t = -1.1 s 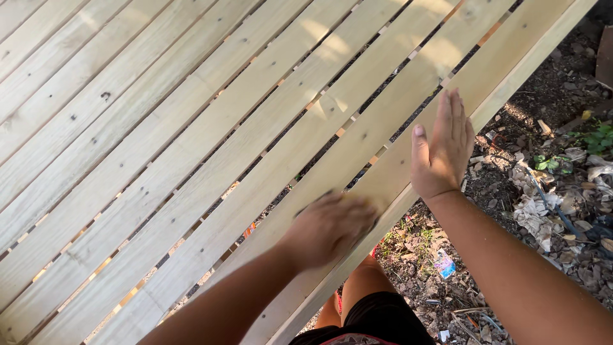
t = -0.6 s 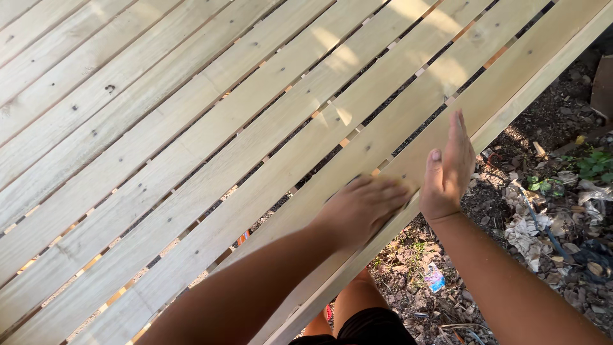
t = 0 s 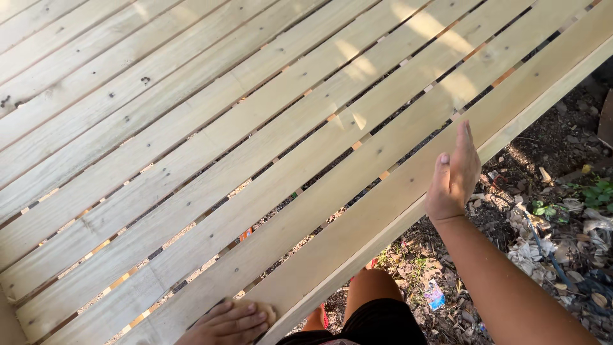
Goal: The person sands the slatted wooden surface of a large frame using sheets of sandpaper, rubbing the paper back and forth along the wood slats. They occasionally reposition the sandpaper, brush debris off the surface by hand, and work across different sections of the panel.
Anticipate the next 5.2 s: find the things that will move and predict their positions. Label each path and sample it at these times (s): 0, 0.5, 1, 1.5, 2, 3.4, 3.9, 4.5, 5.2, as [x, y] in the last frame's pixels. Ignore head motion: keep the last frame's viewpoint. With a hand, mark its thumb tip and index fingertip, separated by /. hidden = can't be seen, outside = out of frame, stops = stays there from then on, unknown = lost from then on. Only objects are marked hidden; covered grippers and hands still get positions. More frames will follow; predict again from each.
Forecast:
folded black and tan sandpaper: [244, 316] [429, 147] [236, 323] [208, 230] [368, 168] [257, 278] [340, 209] [349, 208] [304, 243]
left hand: [259, 334]/[279, 309] [456, 164]/[469, 151] [237, 324]/[239, 304] [178, 254]/[178, 232] [218, 285]/[203, 302] [233, 326]/outside [228, 322]/outside [227, 320]/outside [238, 325]/outside
right hand: [446, 152]/[465, 121] [488, 128]/[479, 104] [308, 134]/[292, 118] [240, 217]/[214, 221] [385, 143]/[365, 169] [285, 266]/[255, 298] [338, 211]/[322, 236] [348, 217]/[321, 243] [323, 240]/[295, 260]

